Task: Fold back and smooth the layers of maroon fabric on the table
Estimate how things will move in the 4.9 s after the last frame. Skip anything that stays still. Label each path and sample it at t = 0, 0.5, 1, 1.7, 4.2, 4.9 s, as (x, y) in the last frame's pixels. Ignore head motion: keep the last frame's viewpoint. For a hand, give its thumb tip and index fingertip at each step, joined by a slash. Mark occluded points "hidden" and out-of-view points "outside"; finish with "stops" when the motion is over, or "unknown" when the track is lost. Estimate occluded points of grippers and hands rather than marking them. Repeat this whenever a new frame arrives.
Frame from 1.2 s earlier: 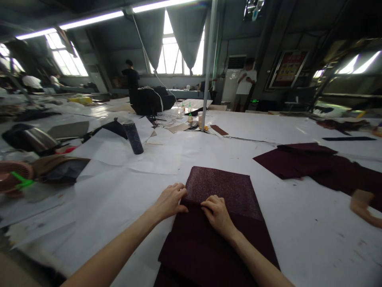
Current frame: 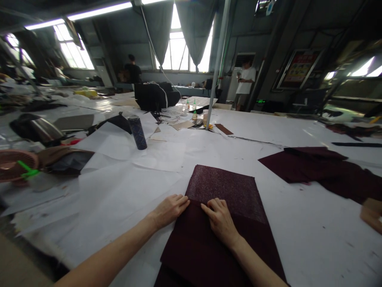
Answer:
maroon fabric layers: (209, 233) (209, 235) (217, 235) (230, 239) (235, 224) (222, 236)
left hand: (184, 207)/(190, 204) (191, 213)/(197, 209) (198, 216)/(209, 208) (213, 218)/(224, 212) unknown
right hand: (208, 211)/(201, 206) (210, 211)/(204, 207) (232, 217)/(224, 212) (252, 224)/(242, 220) (279, 244)/(278, 240) (233, 213)/(229, 213)

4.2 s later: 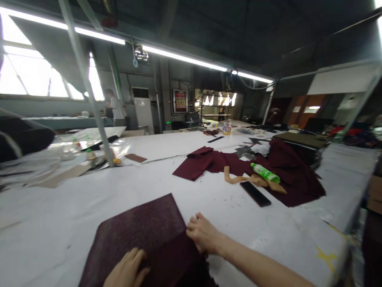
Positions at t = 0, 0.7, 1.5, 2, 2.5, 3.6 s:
maroon fabric layers: (158, 259) outside (133, 272) (133, 280) outside outside
right hand: (193, 239)/(192, 236) (151, 250)/(146, 254) (143, 274)/(140, 267) unknown

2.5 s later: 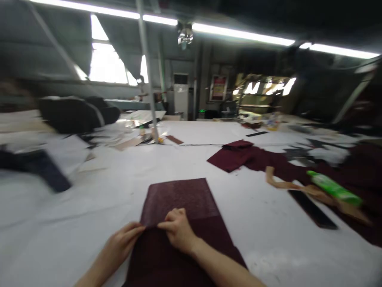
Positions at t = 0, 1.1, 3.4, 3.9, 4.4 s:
maroon fabric layers: (173, 246) (167, 259) hidden hidden (198, 236)

